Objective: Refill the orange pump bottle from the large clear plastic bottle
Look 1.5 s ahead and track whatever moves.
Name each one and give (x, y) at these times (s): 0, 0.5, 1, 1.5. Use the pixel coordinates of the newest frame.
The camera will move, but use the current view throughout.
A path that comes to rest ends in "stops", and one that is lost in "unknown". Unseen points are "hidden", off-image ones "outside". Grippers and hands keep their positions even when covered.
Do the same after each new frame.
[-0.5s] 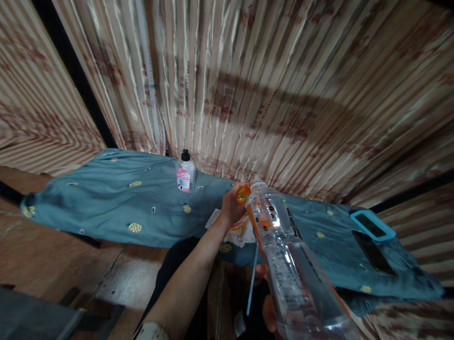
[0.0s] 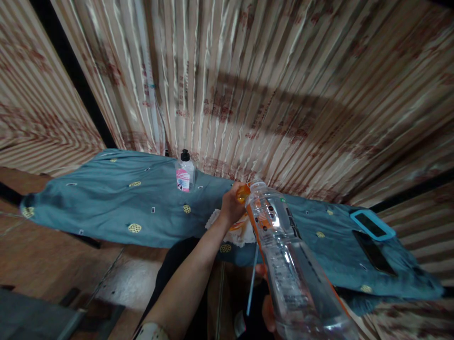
large clear plastic bottle: hidden (295, 275) (292, 263) (286, 263)
pump head with pale blue tube: hidden (252, 282) (259, 306) (257, 311)

